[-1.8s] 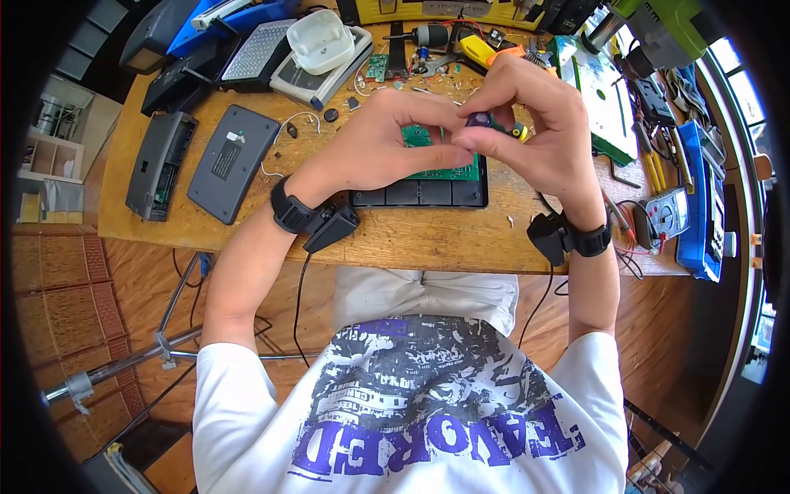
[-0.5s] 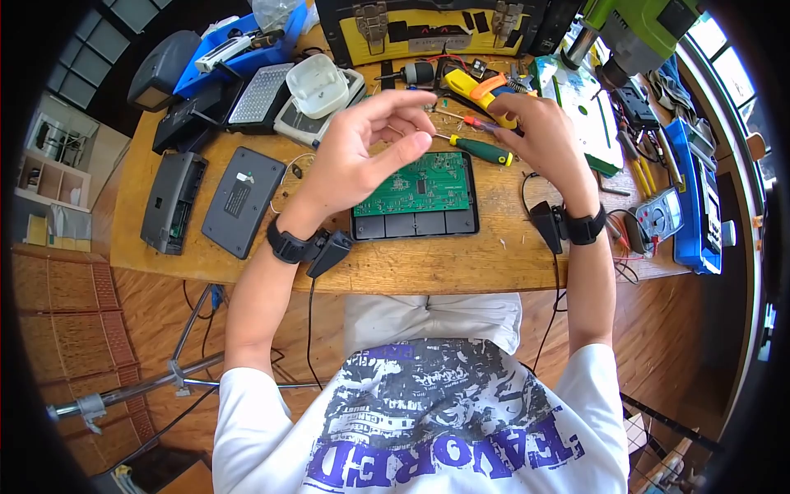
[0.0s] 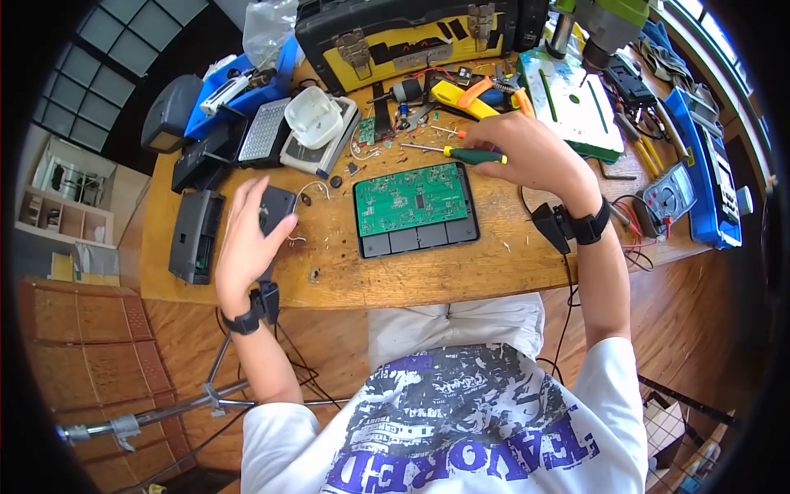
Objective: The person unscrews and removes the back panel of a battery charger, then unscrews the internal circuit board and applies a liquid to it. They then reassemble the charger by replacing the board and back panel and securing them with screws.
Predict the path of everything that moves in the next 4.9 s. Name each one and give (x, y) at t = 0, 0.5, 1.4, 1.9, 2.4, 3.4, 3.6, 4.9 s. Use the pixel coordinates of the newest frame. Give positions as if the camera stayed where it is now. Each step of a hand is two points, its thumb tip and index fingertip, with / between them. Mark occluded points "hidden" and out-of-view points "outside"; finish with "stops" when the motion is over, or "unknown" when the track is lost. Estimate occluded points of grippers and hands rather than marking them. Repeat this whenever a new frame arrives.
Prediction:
dark gray charger back panel with label: (274, 210) (262, 224) (325, 177) (350, 177) (390, 169) (429, 147) (423, 149) (480, 87)
left hand: (293, 220)/(266, 175) (277, 246)/(230, 202) (313, 220)/(339, 143) (355, 228)/(360, 148) (354, 171)/(410, 168) (418, 171)/(381, 109) (380, 147)/(376, 110) (377, 150)/(378, 141)
right hand: (483, 162)/(473, 140) (487, 142)/(477, 129) (466, 152)/(466, 140) (453, 159)/(452, 144) (427, 175)/(427, 162) (462, 123)/(430, 120) (483, 95)/(419, 104) (513, 92)/(493, 80)

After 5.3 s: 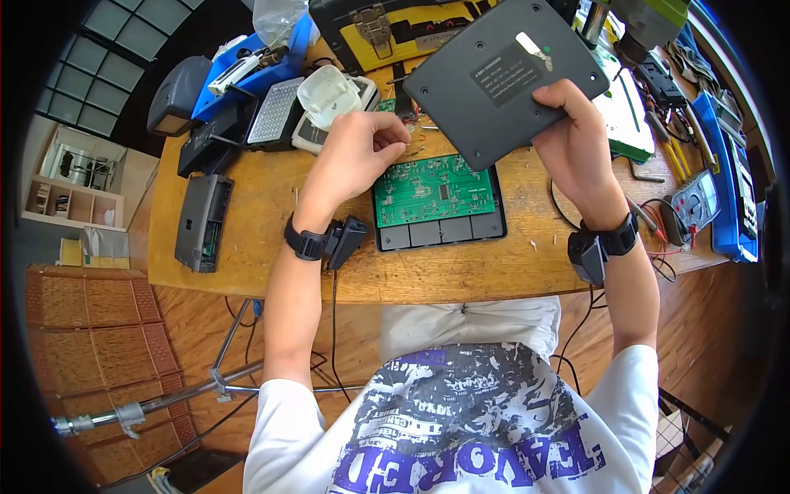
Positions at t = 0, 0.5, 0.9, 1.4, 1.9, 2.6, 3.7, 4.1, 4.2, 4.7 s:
dark gray charger back panel with label: (506, 79) (493, 86) (491, 89) (464, 98) (448, 160) (448, 202) stops
left hand: (402, 146)/(403, 138) (372, 151)/(377, 142) (382, 153)/(389, 141) (437, 187)/(384, 57) (415, 229)/(423, 104) (417, 257)/(431, 149) (410, 255)/(425, 144) (411, 256)/(426, 147) stops
right hand: (545, 84)/(521, 71) (527, 93)/(515, 83) (523, 97)/(511, 84) (486, 108)/(472, 92) (506, 82)/(475, 88) (485, 233)/(445, 140) (495, 238)/(441, 138) (499, 240)/(449, 146) (496, 237)/(451, 150) (502, 248)/(459, 144)

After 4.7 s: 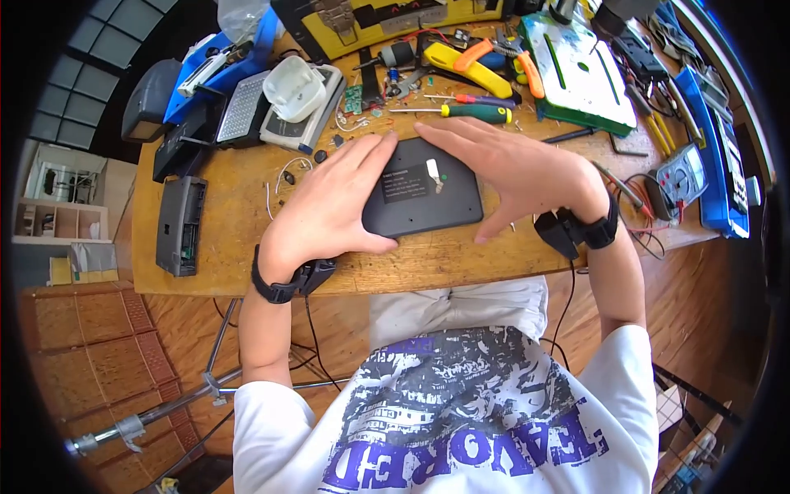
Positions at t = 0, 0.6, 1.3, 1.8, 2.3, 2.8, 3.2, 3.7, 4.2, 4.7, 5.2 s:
dark gray charger back panel with label: (417, 185) (409, 165) (372, 151) (375, 166) (387, 177) (392, 194) (385, 180) (396, 110) (398, 110) (400, 111) (404, 114)
charger body with green circuit board: hidden (413, 176) (371, 131) (373, 144) (380, 152) (383, 167) (378, 158) (400, 168) (401, 167) (400, 168) (405, 173)
left hand: (385, 241)/(392, 135) (371, 213)/(364, 109) (333, 166)/(299, 127) (334, 178)/(299, 146) (334, 183)/(296, 165) (326, 186)/(291, 176) (349, 198)/(293, 172) (297, 70)/(353, 85) (301, 69)/(359, 96) (321, 84)/(361, 104) (332, 99)/(365, 104)
right hand: (479, 230)/(426, 124) (450, 176)/(456, 143) (462, 147)/(443, 97) (467, 144)/(442, 100) (475, 137)/(441, 94) (469, 140)/(432, 99) (461, 151)/(429, 91) (470, 92)/(444, 93) (475, 93)/(443, 85) (469, 94)/(441, 76) (463, 106)/(443, 75)

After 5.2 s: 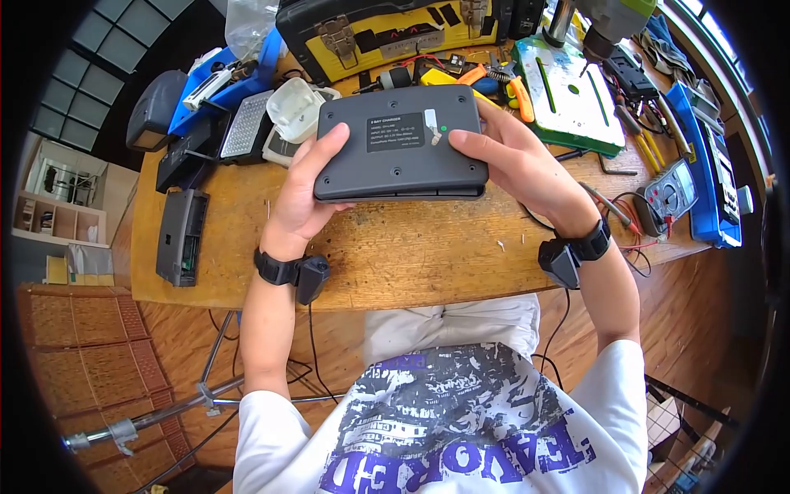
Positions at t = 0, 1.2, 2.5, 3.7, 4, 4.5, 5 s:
dark gray charger back panel with label: (400, 141) (393, 139) (397, 143) (455, 90) (449, 110) (431, 132) (440, 136)
charger body with green circuit board: (400, 196) (364, 178) (364, 155) (351, 143) (354, 155) (388, 151) (397, 141)
left hand: (333, 124)/(363, 130) (373, 202)/(367, 108) (392, 218)/(354, 94) (382, 220)/(321, 84) (410, 222)/(304, 89) (400, 196)/(395, 123) (394, 203)/(438, 145)
right hand: (454, 134)/(437, 103) (423, 231)/(425, 100) (413, 246)/(411, 105) (426, 195)/(447, 74) (429, 164)/(438, 105) (443, 166)/(408, 165) (437, 188)/(399, 179)

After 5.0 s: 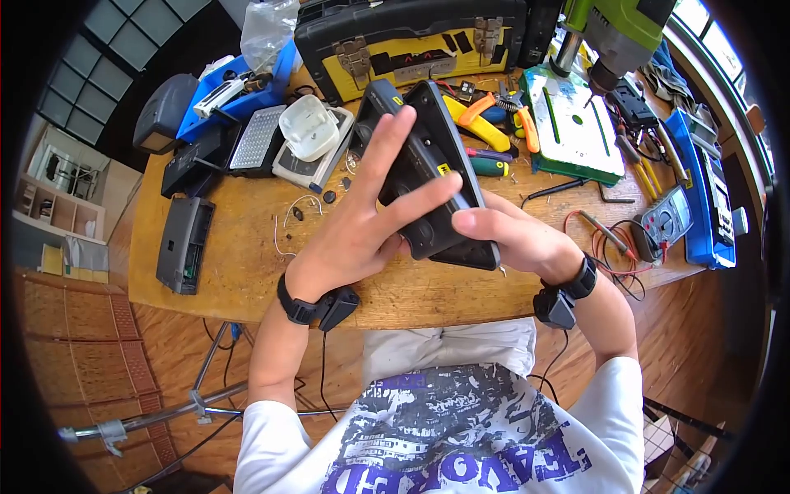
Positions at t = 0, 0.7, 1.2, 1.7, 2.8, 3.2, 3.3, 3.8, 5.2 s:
dark gray charger back panel with label: (454, 167) (448, 144) (433, 159) (430, 158) (430, 155) (414, 153) (404, 151) (407, 199) (433, 198)
charger body with green circuit board: (413, 169) (401, 148) (410, 165) (409, 164) (407, 159) (353, 154) (342, 151) (404, 167) (434, 181)
left hand: (404, 228)/(456, 178) (427, 185)/(403, 105) (433, 216)/(408, 121) (433, 230)/(407, 118) (438, 241)/(409, 118) (440, 197)/(427, 160) (427, 193)/(422, 160) (409, 220)/(407, 172) (358, 229)/(364, 129)
right hand: (451, 218)/(412, 205) (435, 211)/(448, 130) (421, 241)/(441, 134) (420, 255)/(439, 128) (420, 259)/(440, 128) (430, 221)/(461, 108) (431, 214)/(465, 105) (477, 185)/(484, 144) (469, 237)/(511, 187)

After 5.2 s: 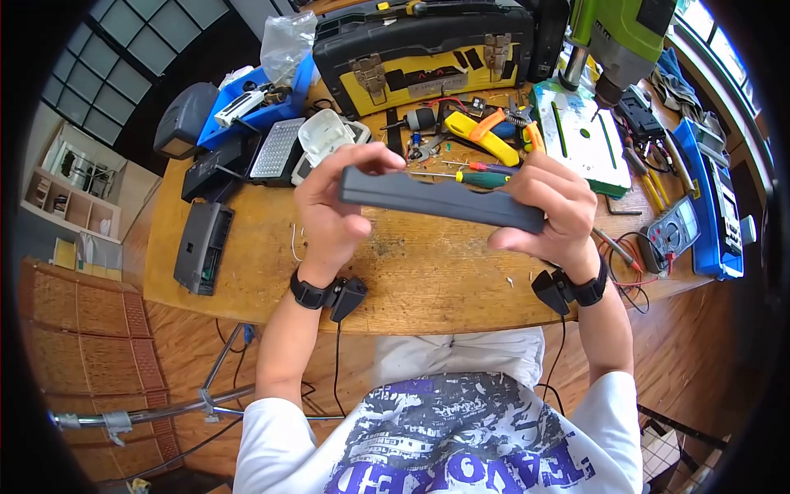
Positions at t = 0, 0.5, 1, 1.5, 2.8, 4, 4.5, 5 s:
dark gray charger back panel with label: (441, 211) (433, 224) (434, 232) (435, 249) (431, 189) (456, 217) (447, 219) (445, 213)
charger body with green circuit board: (442, 195) (434, 208) (435, 217) (435, 233) (426, 137) (456, 198) (446, 194) (389, 215)
left hand: (371, 237)/(378, 145) (374, 241)/(380, 187) (405, 244)/(380, 200) (362, 206)/(356, 213) (330, 147)/(366, 159) (382, 242)/(381, 193) (395, 241)/(376, 191) (444, 311)/(402, 123)
right hand: (474, 247)/(514, 201) (467, 251)/(507, 209) (464, 253)/(504, 218) (450, 262)/(489, 228) (513, 134)/(510, 173) (565, 204)/(526, 181) (554, 185)/(515, 180) (488, 142)/(456, 161)

